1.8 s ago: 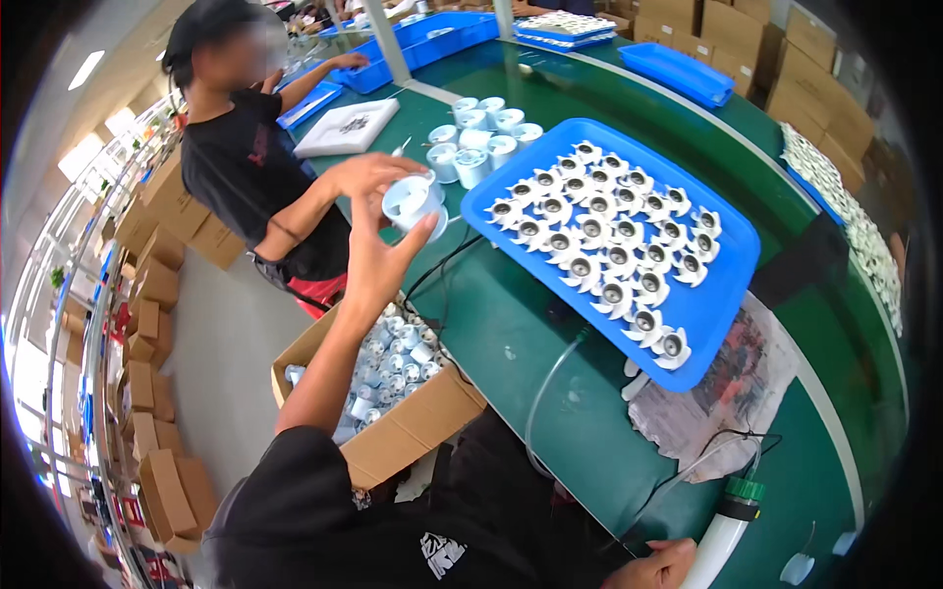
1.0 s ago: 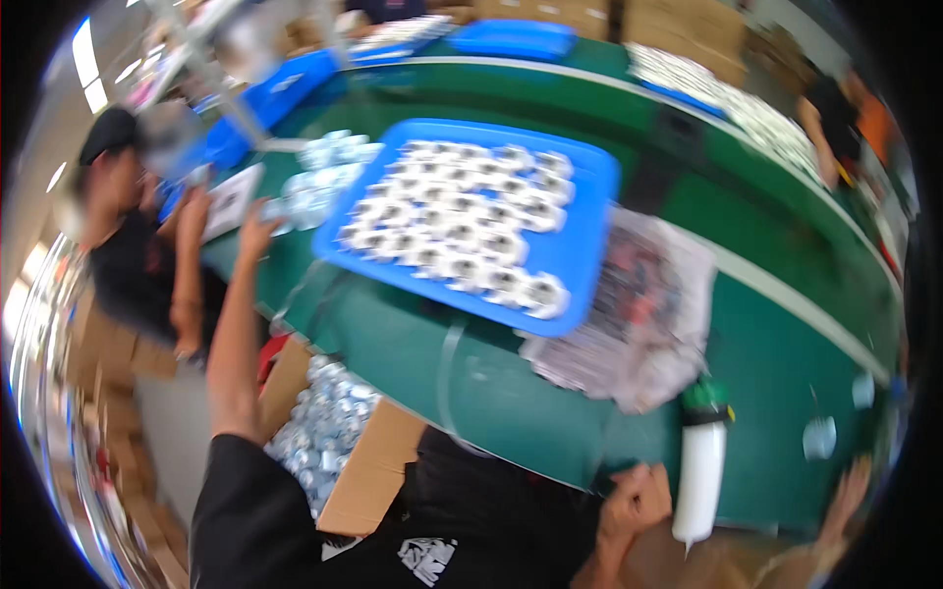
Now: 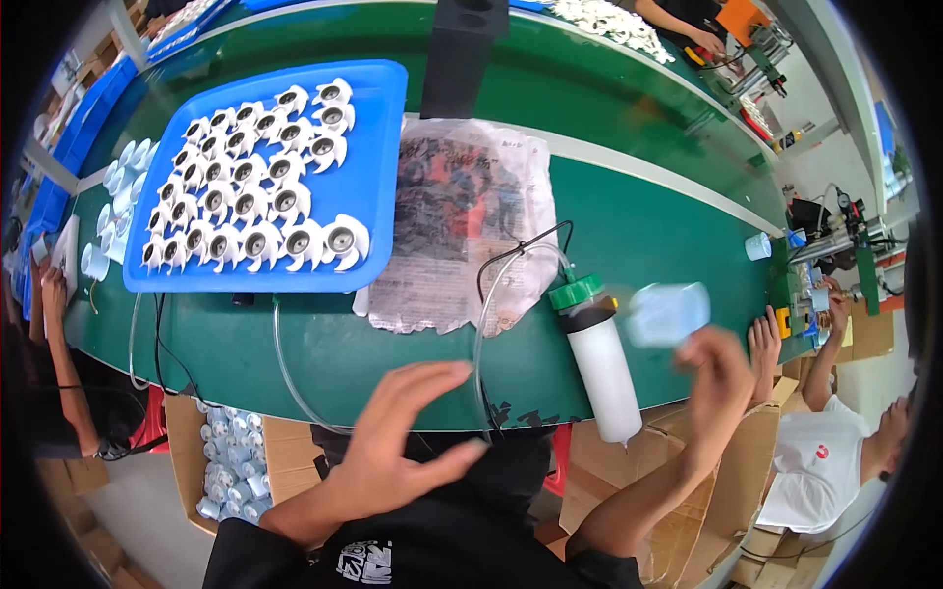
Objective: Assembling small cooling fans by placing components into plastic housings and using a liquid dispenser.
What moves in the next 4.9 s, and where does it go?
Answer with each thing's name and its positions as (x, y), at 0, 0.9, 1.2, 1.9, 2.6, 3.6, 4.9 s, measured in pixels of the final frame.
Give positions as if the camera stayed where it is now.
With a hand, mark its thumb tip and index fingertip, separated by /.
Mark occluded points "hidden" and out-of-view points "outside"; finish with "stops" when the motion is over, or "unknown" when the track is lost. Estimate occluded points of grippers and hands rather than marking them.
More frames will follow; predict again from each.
light blue fan housing: (667, 314) (482, 370) (498, 374) (497, 374) (491, 380) (425, 364) (429, 365)
white dispenser bottle with green cap: (598, 361) (744, 387) (675, 378) (657, 375) (699, 406) (592, 350) (592, 350)
white fan impeller: (324, 147) (324, 147) (324, 147) (324, 147) (324, 147) (324, 147) (413, 383)
left hand: (470, 447)/(454, 377) (503, 401)/(485, 331) (507, 408)/(508, 341) (513, 409)/(511, 341) (506, 412)/(506, 343) (469, 387)/(450, 325) (452, 395)/(444, 329)
right hand: (689, 347)/(686, 342) (795, 408)/(780, 334) (781, 405)/(745, 305) (762, 416)/(722, 311) (784, 454)/(774, 351) (458, 208)/(453, 160) (460, 410)/(451, 404)

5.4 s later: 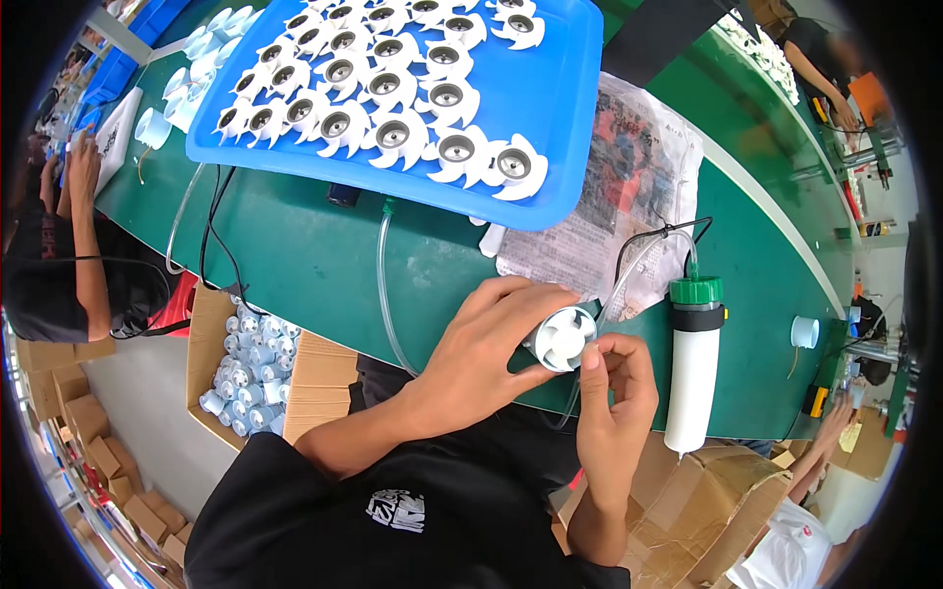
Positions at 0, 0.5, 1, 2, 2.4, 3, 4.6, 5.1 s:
light blue fan housing: (564, 337) (564, 340) (574, 335) (155, 152) stops
light blue fan housing: (804, 333) (804, 333) (804, 333) (804, 333) (798, 324) (583, 369) (601, 372) (601, 372)
white dispenser bottle with green cap: (693, 365) (693, 365) (693, 365) (693, 365) (693, 365) (693, 365) (728, 413) (726, 412)
left hand: (551, 366)/(572, 298) (551, 368)/(574, 299) (568, 383)/(569, 324) (148, 150)/(122, 147) (249, 244)/(255, 228) (571, 397)/(601, 310) (574, 401)/(605, 328) unknown
right hand: (584, 353)/(590, 351) (600, 359)/(605, 347) (675, 389)/(628, 419) (665, 417)/(655, 442) (796, 325)/(803, 332) (600, 412)/(624, 386) (803, 491)/(793, 390) (804, 496)/(787, 396)

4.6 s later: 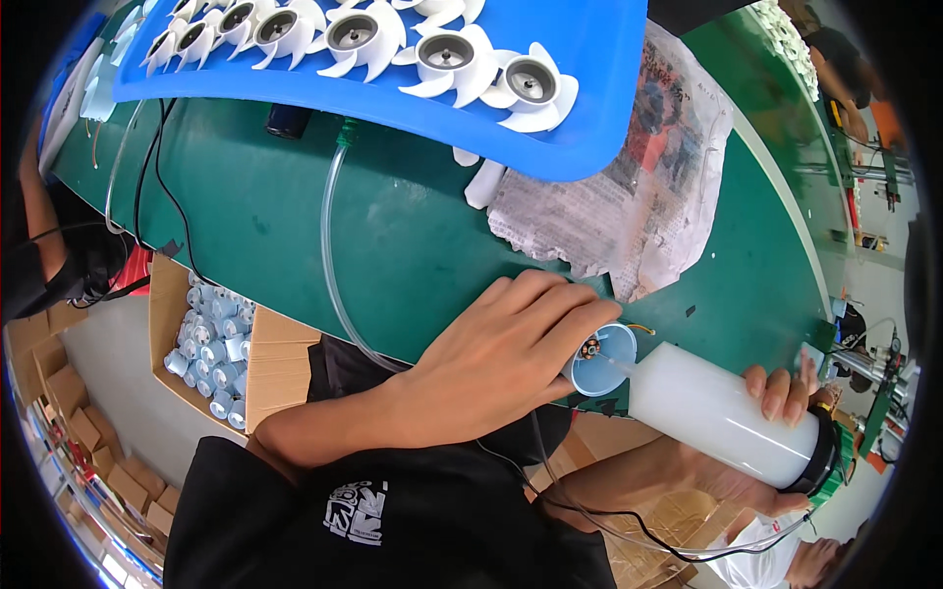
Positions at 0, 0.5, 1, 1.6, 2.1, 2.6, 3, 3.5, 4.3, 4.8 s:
light blue fan housing: (601, 358) (601, 358) (600, 359) (600, 359) (599, 356) (597, 353) (521, 341) (586, 315) (573, 318) (562, 333)
white dispenser bottle with green cap: (732, 420) (732, 420) (732, 427) (730, 423) (729, 423) (757, 507) (705, 336) (712, 390) stops
white fan impeller: outside outside outside outside outside outside outside outside outside (638, 362)
right hand: (795, 519)/(803, 410) (795, 525)/(799, 417) (787, 537)/(809, 413) (788, 532)/(801, 416) (795, 519)/(816, 393) (800, 534)/(806, 481) (670, 329)/(740, 309) (752, 310)/(822, 271) outside (633, 381)/(652, 373)

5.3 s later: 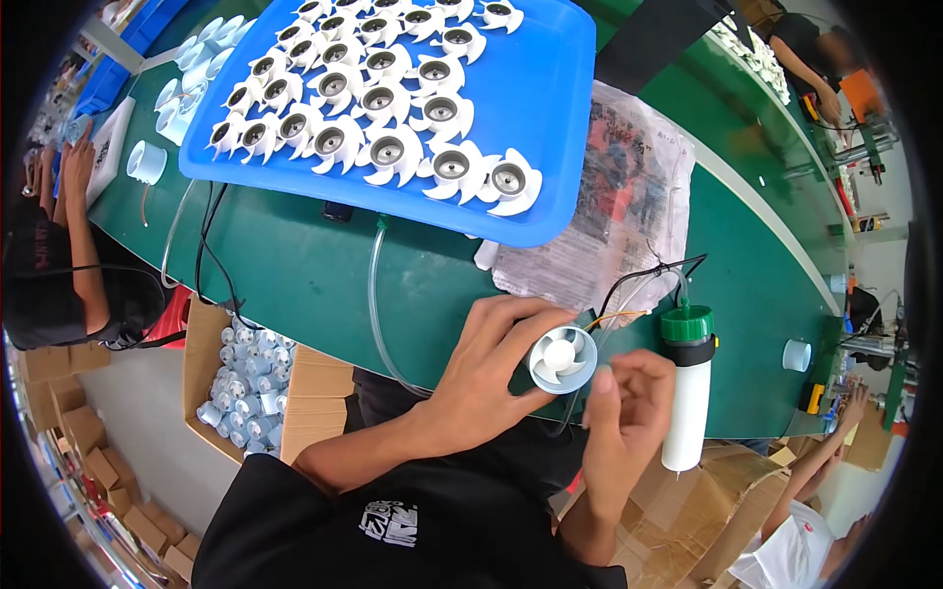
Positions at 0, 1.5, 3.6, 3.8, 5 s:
light blue fan housing: (561, 359) (156, 185) (149, 149) stops
white fan impeller: (560, 358) (152, 180) hidden hidden hidden
left hand: (554, 381)/(572, 311) (171, 192)/(133, 184) (659, 353)/(681, 326) (672, 330)/(690, 309) (487, 361)/(491, 384)
right hand: (591, 374)/(614, 359) (644, 425)/(598, 436) unknown

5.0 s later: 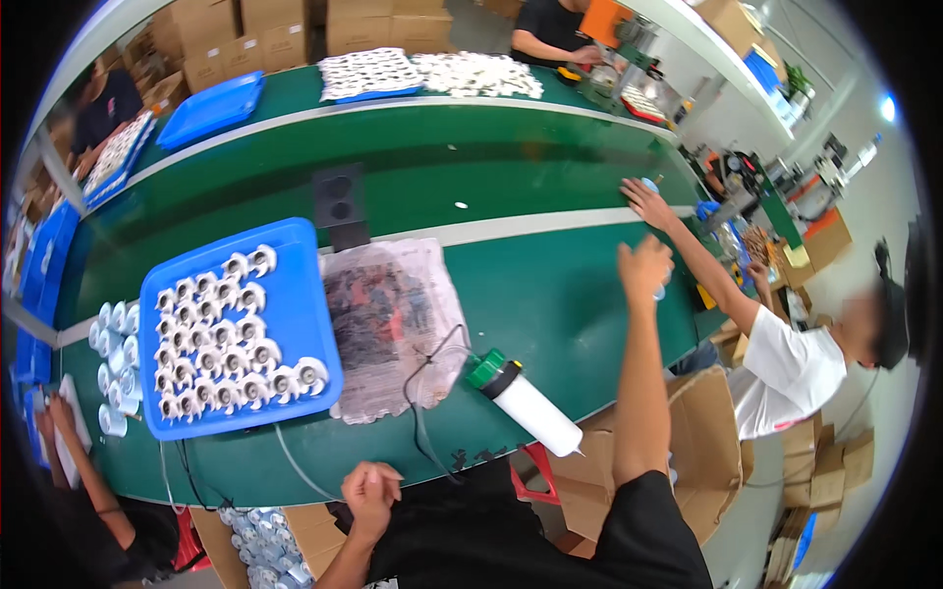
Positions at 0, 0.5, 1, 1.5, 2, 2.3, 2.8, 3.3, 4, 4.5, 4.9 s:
light blue fan housing: hidden (654, 263) (482, 322) (395, 455) (400, 451) (400, 452) (414, 449) (423, 451) stops
light blue fan housing: (659, 287) (645, 288) (511, 356) (463, 429) (459, 414) stops
white dispenser bottle with green cap: (526, 403) (526, 403) (526, 403) (526, 403) (517, 393) (522, 385) (637, 387) (595, 414) (527, 412) stops
left hand: (376, 468)/(394, 478) (434, 470)/(441, 472) (418, 475)/(406, 458) (413, 469)/(385, 433) (416, 468)/(383, 422) (420, 465)/(385, 422) (425, 467)/(394, 420) (429, 475)/(405, 427) (435, 472)/(407, 429) unknown
right hand: (624, 249)/(647, 242) (651, 268)/(667, 256) (496, 347)/(489, 317) (450, 443)/(454, 404) (499, 421)/(532, 365) (523, 409)/(542, 351) (636, 407)/(639, 339) (658, 439)/(623, 337) (597, 434)/(527, 366) (594, 432)/(529, 377) (592, 441)/(526, 372)

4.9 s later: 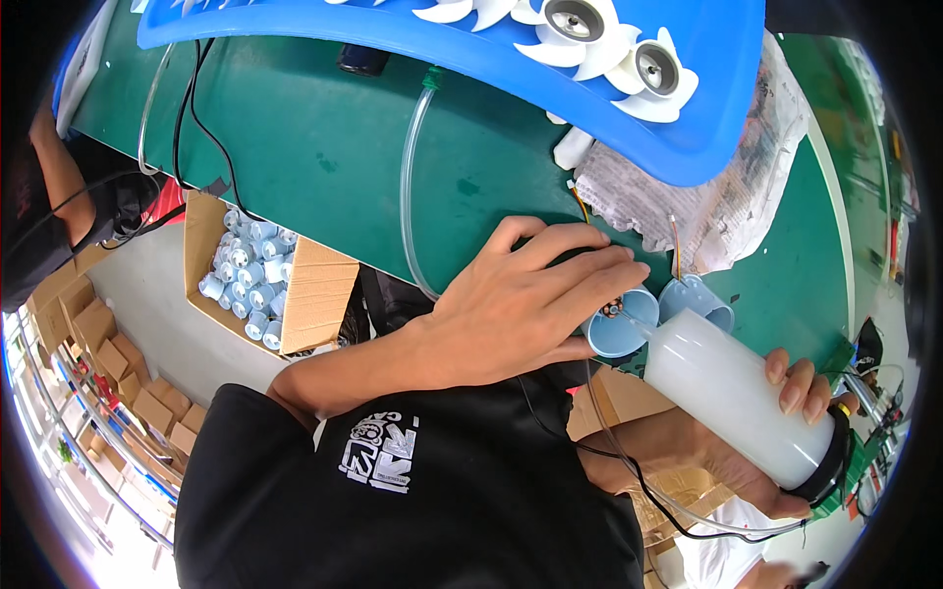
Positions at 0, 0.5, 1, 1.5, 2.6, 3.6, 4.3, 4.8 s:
light blue fan housing: (620, 321) (623, 320) (599, 315) (602, 317) hidden hidden (591, 309) (596, 297)
white dispenser bottle with green cap: (744, 403) (746, 409) (766, 438) (763, 428) (762, 430) (762, 428) (776, 404) (762, 339)
left hand: (597, 344)/(639, 270) (595, 344)/(642, 271) (573, 337)/(624, 271) (578, 339)/(629, 270) unknown
right hand: (778, 540)/(824, 414) (786, 534)/(826, 418) (763, 558)/(816, 462) (768, 542)/(834, 431) (767, 548)/(831, 442) (766, 545)/(828, 438) (773, 374)/(808, 389) (728, 333)/(789, 329)

